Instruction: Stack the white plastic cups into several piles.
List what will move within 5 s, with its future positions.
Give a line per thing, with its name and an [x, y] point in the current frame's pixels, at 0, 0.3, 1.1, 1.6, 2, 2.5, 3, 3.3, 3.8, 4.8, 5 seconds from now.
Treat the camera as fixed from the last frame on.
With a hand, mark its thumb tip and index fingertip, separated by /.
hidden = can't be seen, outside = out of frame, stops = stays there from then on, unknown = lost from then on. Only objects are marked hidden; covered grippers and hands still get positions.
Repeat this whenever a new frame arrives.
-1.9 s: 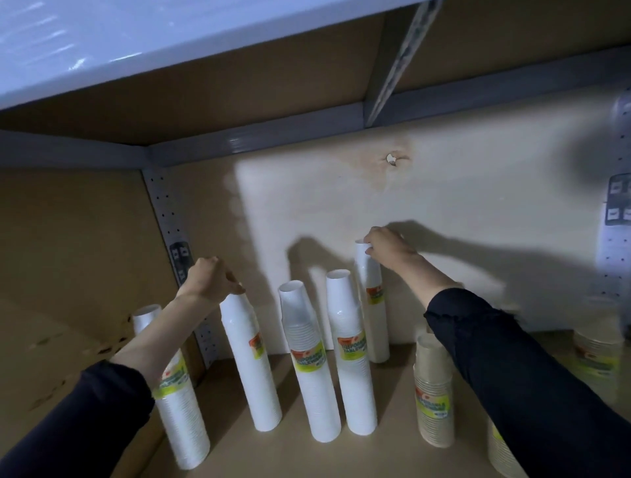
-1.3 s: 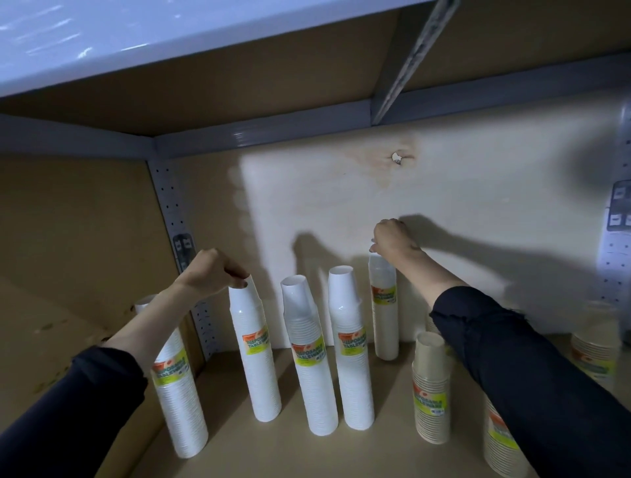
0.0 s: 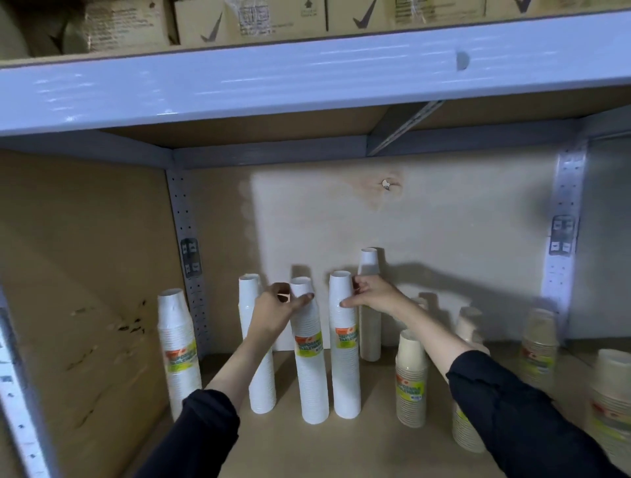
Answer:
stack of white plastic cups: [180, 360] [180, 360] [180, 360] [180, 360] [180, 360] [180, 360] [178, 372] [182, 371] [184, 367] [242, 411] [281, 405]
stack of white plastic cups: [256, 345] [256, 345] [256, 345] [256, 345] [256, 345] [256, 345] [256, 345] [256, 345] [258, 345] [309, 405] [333, 399]
stack of white plastic cups: [310, 351] [310, 351] [304, 378] [302, 380] [297, 382] [290, 300] stops
stack of white plastic cups: [345, 345] [345, 346] [341, 374] [337, 375] [335, 377] [330, 295] stops
left hand: [309, 292]/[295, 289] [314, 301]/[297, 291] [313, 317]/[301, 305] [307, 321]/[297, 312] [303, 320]/[290, 296] [275, 296]/[264, 284] [183, 284]/[172, 274] [185, 295]/[166, 293] [183, 299]/[171, 297] [239, 321]/[223, 319] [272, 321]/[249, 327]
right hand: [342, 307]/[345, 290] [331, 306]/[340, 290] [322, 319]/[339, 315] [312, 321]/[338, 313] [318, 303]/[338, 315] [323, 260]/[334, 269] [266, 259]/[281, 245] [241, 276]/[259, 263] [235, 294]/[246, 289] [286, 321]/[303, 303] [306, 320]/[327, 300]

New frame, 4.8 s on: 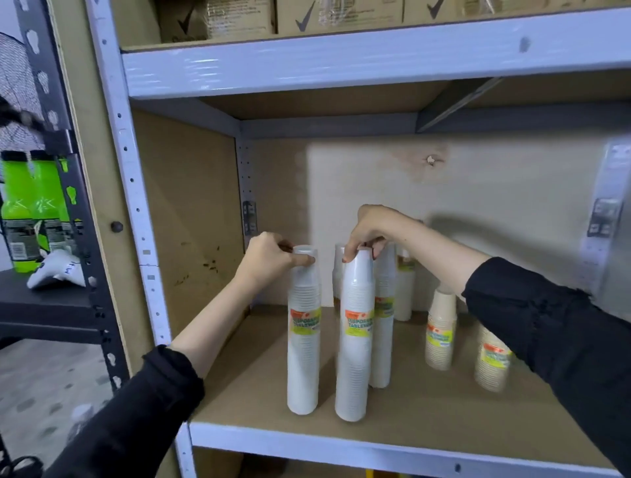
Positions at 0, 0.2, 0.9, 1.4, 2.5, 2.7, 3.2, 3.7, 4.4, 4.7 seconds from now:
stack of white plastic cups: [304, 330] [336, 329] [352, 329] [350, 330] [346, 327] stops
stack of white plastic cups: [356, 333] [377, 331] stops
left hand: [311, 256]/[295, 255] [336, 258]/[316, 263] [361, 258]/[348, 250] [357, 267]/[345, 250] [358, 232]/[348, 221] [374, 219]/[366, 210] [394, 214]/[387, 208] [386, 222]/[380, 217] [379, 219]/[374, 215] [383, 214]/[376, 209]
right hand: [347, 260]/[362, 245] [363, 260]/[382, 245] [366, 260]/[387, 244] [371, 265]/[381, 255] [384, 227]/[400, 226] [403, 215]/[414, 212] [432, 222]/[440, 225] [411, 224]/[419, 219] [402, 231]/[411, 228] [407, 231]/[421, 233]

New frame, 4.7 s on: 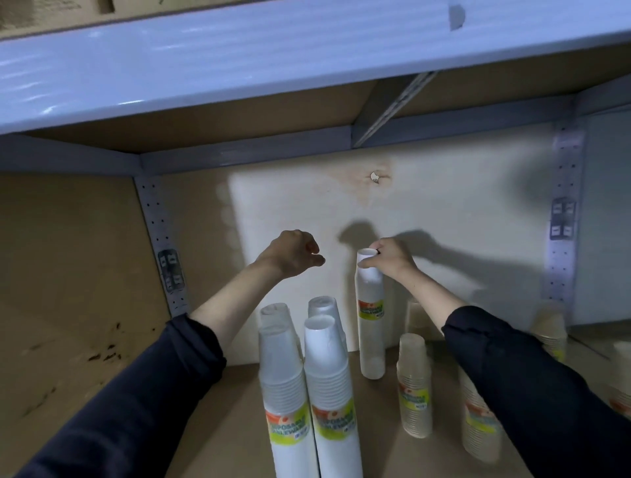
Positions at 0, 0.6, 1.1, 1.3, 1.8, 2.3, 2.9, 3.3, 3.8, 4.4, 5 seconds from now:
stack of white plastic cups: [371, 314] [380, 343] [388, 378] [395, 388] [395, 396] [398, 395] [395, 396] [398, 393] [411, 416] [307, 477] [310, 460]
left hand: [322, 256]/[315, 249] [305, 268]/[296, 257] [291, 296]/[284, 285] [298, 305]/[290, 292] [279, 319]/[273, 310] [221, 434]/[219, 418] outside outside outside stops
right hand: [359, 266]/[375, 266] [366, 277]/[372, 262] [370, 302]/[377, 285] [373, 311]/[385, 293] [374, 320]/[393, 306] [380, 334]/[387, 301] [372, 343]/[379, 304] [374, 336]/[382, 301] [364, 340]/[398, 309] [274, 410]/[300, 374] [268, 392]/[293, 343]

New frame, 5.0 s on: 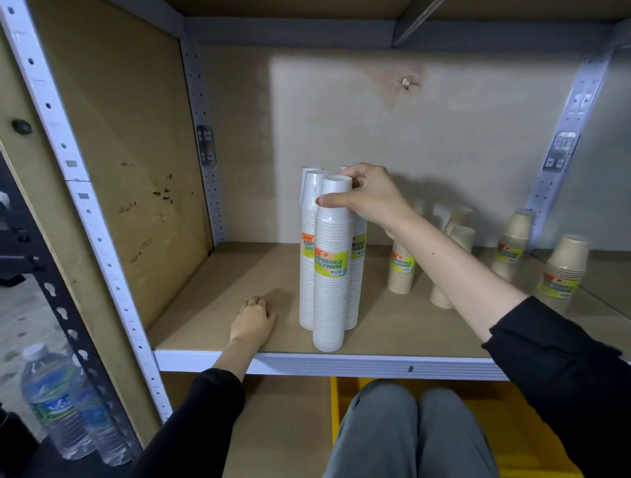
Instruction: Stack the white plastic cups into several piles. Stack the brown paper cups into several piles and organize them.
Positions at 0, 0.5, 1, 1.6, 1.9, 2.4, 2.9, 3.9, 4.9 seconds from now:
stack of brown paper cups: [454, 256] [454, 256] [454, 256] [454, 256] [454, 256] [454, 256] [454, 256] [454, 270] [429, 272]
left hand: [269, 309]/[263, 300] [268, 309]/[263, 301] [268, 308]/[263, 302] [268, 309]/[263, 303] [268, 309]/[263, 303] [271, 307]/[271, 294] [352, 347]/[355, 324] [413, 223]/[402, 211] [421, 232]/[400, 227]
right hand: [317, 202]/[333, 181] [325, 198]/[328, 181] [323, 192]/[334, 168] [326, 192]/[335, 171] [324, 190]/[336, 170] [367, 176]/[378, 162] [420, 223]/[427, 214] [456, 239]/[470, 232] [428, 247]/[429, 234]

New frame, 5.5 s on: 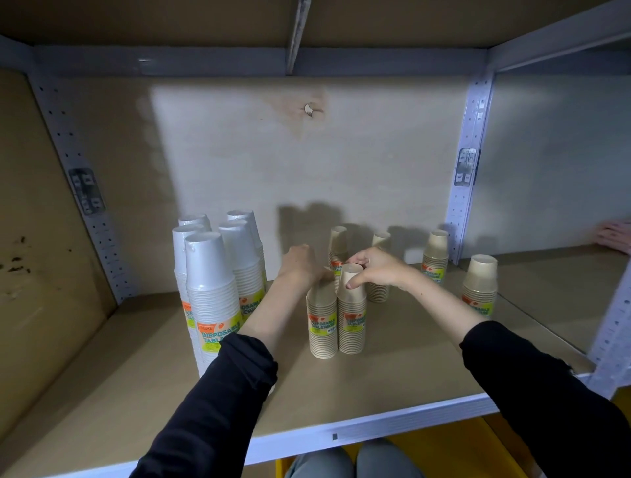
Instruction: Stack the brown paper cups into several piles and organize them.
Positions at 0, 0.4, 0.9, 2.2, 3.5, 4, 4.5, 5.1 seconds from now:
stack of brown paper cups: [322, 317] [322, 317] [320, 277] stops
stack of brown paper cups: [352, 311] [353, 310] [351, 284] stops
stack of brown paper cups: [338, 253] [338, 253] [338, 253] [380, 270] [328, 343] [327, 345] [324, 342] [323, 321]
stack of brown paper cups: [380, 266] [380, 266] [380, 266] [418, 269] [362, 334] [362, 335] [358, 331] [355, 304]
left hand: [331, 273]/[311, 266] [336, 267]/[314, 259] [330, 228]/[319, 213] [393, 234]/[380, 230] [343, 301]/[318, 276] [337, 304]/[319, 286] [334, 301]/[321, 280] [356, 271]/[343, 252]
right hand: [346, 287]/[347, 274] [346, 267]/[350, 257] [378, 234]/[386, 222] [402, 254]/[410, 244] [350, 302]/[355, 284] [354, 303]/[358, 284] [351, 301]/[353, 281] [379, 264]/[383, 256]

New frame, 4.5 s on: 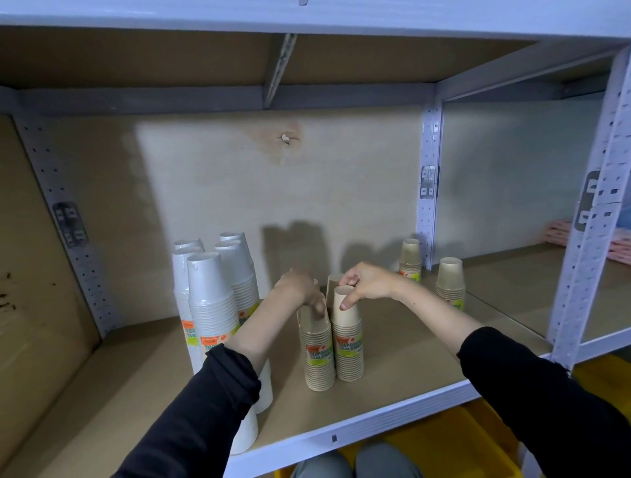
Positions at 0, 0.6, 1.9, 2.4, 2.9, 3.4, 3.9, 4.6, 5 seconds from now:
stack of brown paper cups: [317, 348] [314, 328] stops
stack of brown paper cups: [347, 335] [343, 296] stops
stack of brown paper cups: [410, 264] [410, 264] [416, 271] [425, 279] [427, 302] [367, 344] [326, 372] stops
stack of brown paper cups: [451, 289] [451, 289] [453, 294] [462, 294] [465, 309] [402, 342] [360, 359] [360, 359] [358, 354]
left hand: [324, 309]/[310, 292] [341, 279]/[328, 264] [419, 243]/[404, 241] [435, 251]/[424, 250] [443, 262]/[422, 261] [378, 288]/[347, 287] [337, 311]/[317, 316] [327, 330]/[325, 306] [328, 322]/[313, 308]
right hand: [339, 308]/[339, 290] [360, 272]/[364, 265] [445, 278]/[441, 263] [454, 275]/[451, 263] [459, 279]/[456, 265] [401, 308]/[391, 288] [360, 327]/[348, 305] [347, 324]/[348, 300] [351, 322]/[341, 301]

